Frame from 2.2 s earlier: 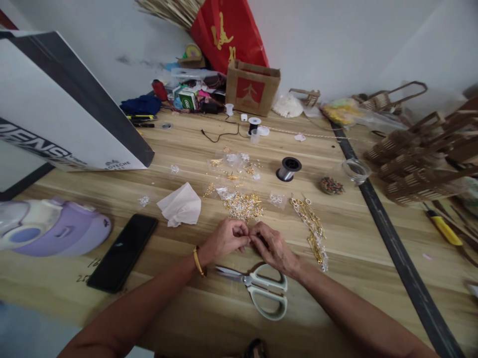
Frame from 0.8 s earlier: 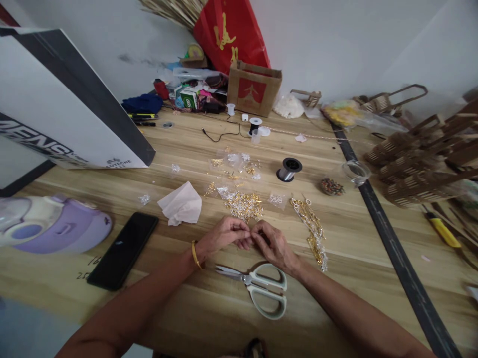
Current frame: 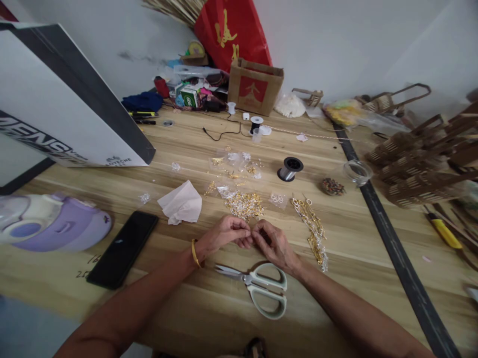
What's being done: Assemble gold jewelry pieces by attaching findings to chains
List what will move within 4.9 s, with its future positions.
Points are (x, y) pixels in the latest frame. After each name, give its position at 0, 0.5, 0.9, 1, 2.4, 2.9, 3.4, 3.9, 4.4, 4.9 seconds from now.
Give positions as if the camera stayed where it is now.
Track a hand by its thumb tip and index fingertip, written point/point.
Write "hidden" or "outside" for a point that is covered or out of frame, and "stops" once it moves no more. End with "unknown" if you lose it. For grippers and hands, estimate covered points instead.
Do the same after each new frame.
left hand: (256, 235)/(253, 237) (257, 235)/(252, 238) (256, 234)/(251, 238) (257, 235)/(250, 238) (257, 237)/(251, 237) (254, 235)/(251, 237) (254, 241)/(251, 242) (255, 245)/(252, 245) stops
right hand: (254, 235)/(254, 238) (255, 234)/(254, 238) (255, 235)/(253, 239) (255, 235)/(253, 239) (254, 235)/(254, 238) (255, 230)/(254, 236) (255, 238)/(253, 244) (253, 243)/(252, 248) stops

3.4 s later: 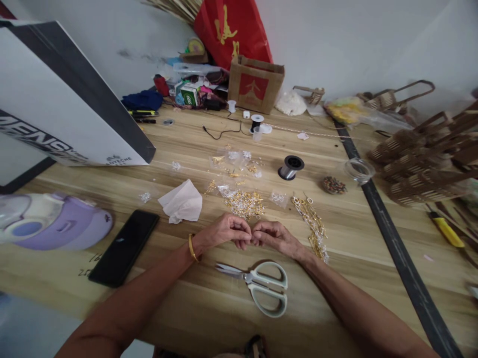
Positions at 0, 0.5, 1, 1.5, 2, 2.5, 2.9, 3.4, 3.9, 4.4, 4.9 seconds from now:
right hand: (256, 236)/(253, 242) (254, 242)/(253, 247) (252, 243)/(250, 247) (251, 243)/(251, 246) (251, 242)/(250, 247) (249, 242)/(251, 246) (252, 237)/(253, 242) (255, 235)/(256, 237) stops

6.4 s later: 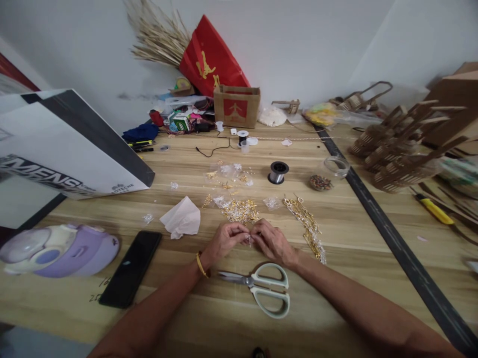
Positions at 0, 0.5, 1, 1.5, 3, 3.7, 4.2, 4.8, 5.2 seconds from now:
small gold jewelry piece: (249, 240) (247, 241) (245, 239) (244, 238) hidden hidden hidden (244, 227) (246, 228)
left hand: (253, 236)/(250, 238) (252, 235)/(251, 234) (251, 233)/(250, 234) (249, 231)/(249, 233) (202, 231)/(200, 236) (205, 237)/(204, 242) (234, 226)/(235, 227) (243, 225)/(244, 228) (246, 228)/(245, 234)
right hand: (255, 237)/(252, 239) (255, 236)/(252, 238) (256, 232)/(253, 232) (257, 229)/(252, 230) (250, 240)/(245, 239) (259, 220)/(262, 201) (273, 217)/(267, 218) (251, 233)/(247, 232) (254, 231)/(250, 229)

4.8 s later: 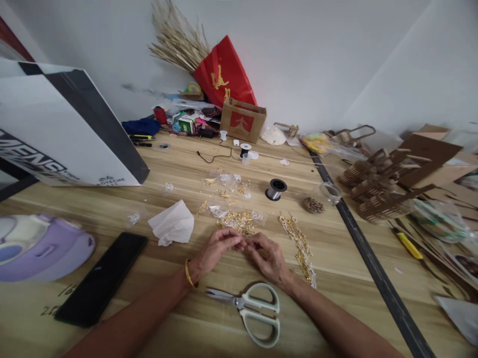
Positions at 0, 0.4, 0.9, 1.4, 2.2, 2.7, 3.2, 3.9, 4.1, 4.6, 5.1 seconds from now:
small gold jewelry piece: (243, 242) (244, 242) (245, 247) (247, 250) (243, 246) (244, 252) (246, 253) (242, 245) (240, 239) (242, 245) (244, 249)
left hand: (242, 239)/(242, 242) (244, 243)/(242, 249) (248, 249)/(244, 252) (250, 252)/(246, 256) (246, 246)/(241, 251) (246, 254)/(241, 255) (247, 257)/(244, 258) (244, 245)/(241, 249) (241, 240)/(239, 244) (246, 246)/(241, 250) (247, 253)/(242, 255)
right hand: (249, 249)/(244, 246) (251, 247)/(247, 244) (249, 249)/(244, 250) (251, 250)/(249, 254) (252, 249)/(248, 249) (250, 253)/(246, 254) (250, 252)/(244, 250) (255, 256)/(253, 254) (247, 264)/(240, 260) (252, 250)/(244, 243) (248, 253)/(245, 253)

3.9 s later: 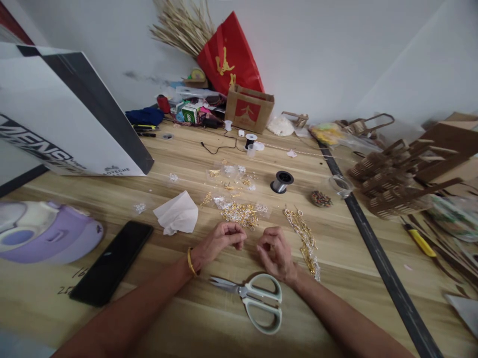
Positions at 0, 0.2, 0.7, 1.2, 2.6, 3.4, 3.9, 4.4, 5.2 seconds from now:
small gold jewelry piece: (246, 237) (243, 231) (246, 237) (248, 241) (249, 243) (250, 245) (248, 242) (248, 247) (248, 253)
left hand: (247, 237)/(245, 241) (245, 231)/(243, 236) (250, 238)/(245, 241) (251, 245)/(246, 246) (249, 248)/(249, 249) (252, 250)/(249, 250) (249, 244)/(246, 248) (248, 250)/(246, 253) (248, 256)/(246, 258)
right hand: (259, 248)/(257, 246) (250, 255)/(244, 252) (256, 241)/(248, 234) (252, 244)/(248, 245) (253, 244)/(250, 247) (252, 244)/(253, 249) (257, 251)/(255, 252) (254, 250)/(249, 247) (251, 256)/(250, 256)

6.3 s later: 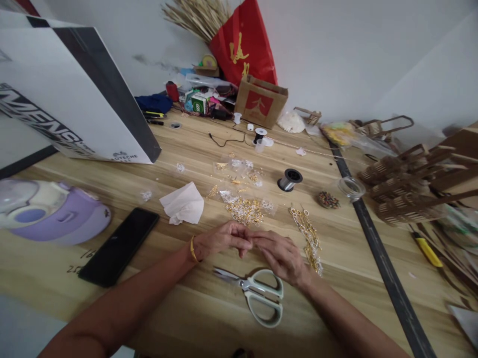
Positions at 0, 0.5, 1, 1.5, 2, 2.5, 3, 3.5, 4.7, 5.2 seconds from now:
right hand: (262, 251)/(250, 243) (258, 248)/(254, 244) (257, 245)/(254, 245) (256, 241)/(255, 241) (255, 241)/(255, 239) (257, 240)/(257, 239) (257, 244)/(257, 241) stops

